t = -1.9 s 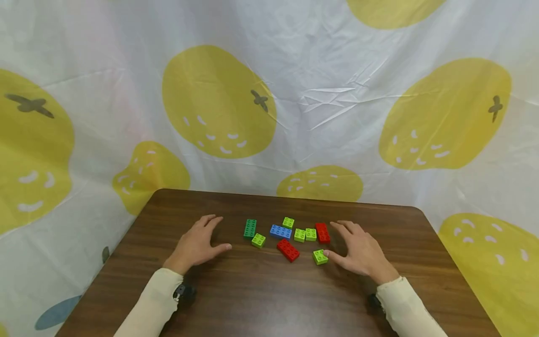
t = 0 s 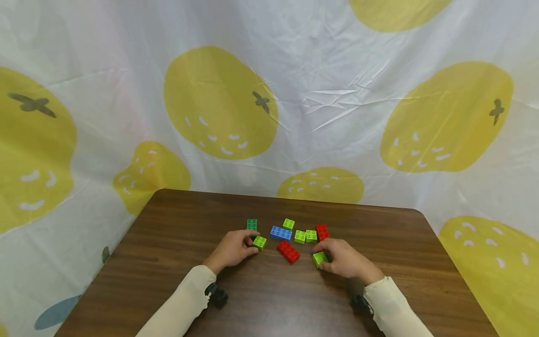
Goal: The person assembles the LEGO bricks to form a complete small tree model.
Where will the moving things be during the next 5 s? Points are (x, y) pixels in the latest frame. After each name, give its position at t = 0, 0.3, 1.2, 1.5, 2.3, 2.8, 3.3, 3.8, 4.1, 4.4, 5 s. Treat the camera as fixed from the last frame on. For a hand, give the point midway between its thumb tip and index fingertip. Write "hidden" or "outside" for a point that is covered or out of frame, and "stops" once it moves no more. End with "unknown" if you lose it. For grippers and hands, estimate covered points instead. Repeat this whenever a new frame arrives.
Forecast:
lime green square brick: (259, 242) (260, 247) (272, 265) (278, 272) (285, 278) (286, 280) (286, 281) hidden hidden hidden (286, 280)
lime green square brick: (320, 258) (319, 258) (309, 258) (302, 261) (290, 269) stops
left hand: (263, 237) (262, 242) (273, 262) (279, 268) (286, 272) stops
right hand: (317, 253) (317, 254) (306, 254) (300, 256) (289, 264) (287, 266) stops

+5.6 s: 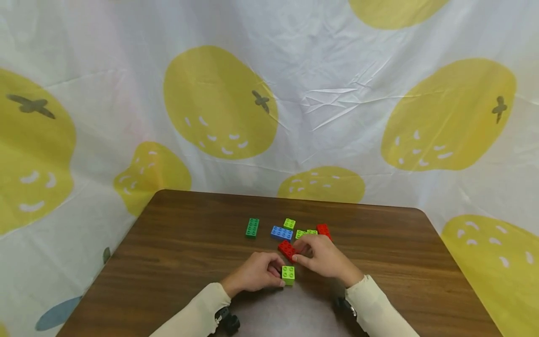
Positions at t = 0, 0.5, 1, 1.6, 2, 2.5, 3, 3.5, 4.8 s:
lime green square brick: (312, 233) (312, 233) (312, 234) (311, 235) (308, 237) (300, 247) (294, 259) (289, 267) (288, 269)
right hand: (295, 248) (307, 232) (309, 230) (308, 231) (304, 233) (297, 243) (292, 256) (287, 261) (287, 266)

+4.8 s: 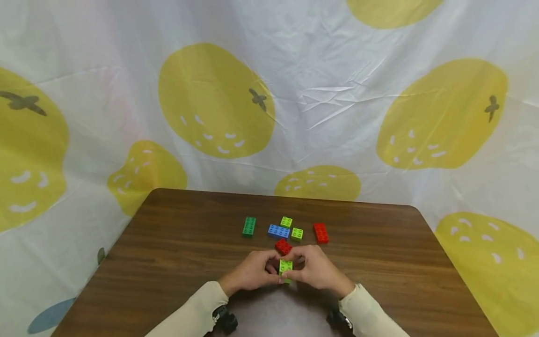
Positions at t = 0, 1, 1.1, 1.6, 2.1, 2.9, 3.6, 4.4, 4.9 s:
red rectangular brick: (284, 247) (284, 247) (284, 247) (285, 248) (280, 251) (274, 248) (277, 260) stops
left hand: (286, 269) (283, 244) (284, 244) (289, 246) (286, 248) (281, 245) (286, 255) stops

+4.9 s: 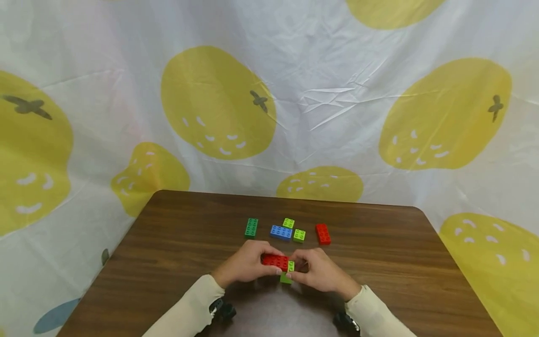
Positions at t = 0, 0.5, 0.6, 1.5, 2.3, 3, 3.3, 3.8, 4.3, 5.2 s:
red rectangular brick: (323, 234) (323, 234) (323, 234) (322, 229) (322, 229) (317, 229) (314, 232) (309, 242) (304, 255) (298, 260)
right hand: (290, 266) (289, 261) (291, 258) (309, 224) (319, 224) (314, 224) (309, 227) (304, 236) (298, 249) (294, 255)

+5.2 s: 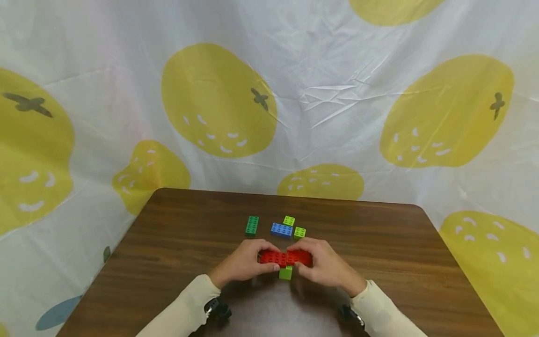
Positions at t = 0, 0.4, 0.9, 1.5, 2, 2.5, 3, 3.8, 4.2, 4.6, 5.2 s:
dark green rectangular brick: (252, 226) (252, 226) (252, 226) (252, 226) (252, 226) (252, 226) (253, 224) (252, 225) (253, 227) (257, 231) (264, 240)
left hand: (283, 255) (283, 255) (284, 256) (284, 256) (281, 250) (272, 231) (262, 220) (259, 222) (260, 224) (262, 228) (270, 237)

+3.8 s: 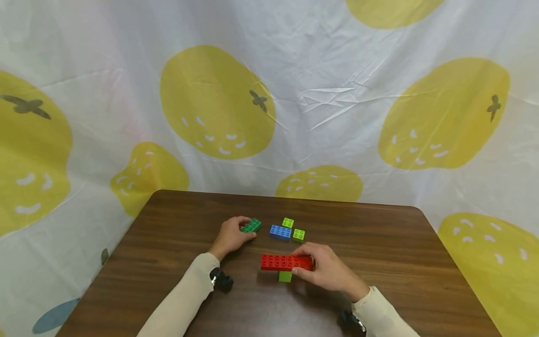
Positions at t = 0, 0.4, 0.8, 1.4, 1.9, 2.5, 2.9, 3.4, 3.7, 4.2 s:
dark green rectangular brick: (251, 227) (252, 228) (255, 233) (263, 241) (274, 251) (279, 257) stops
left hand: (258, 223) (259, 225) (261, 230) (269, 239) (278, 247) (284, 252) stops

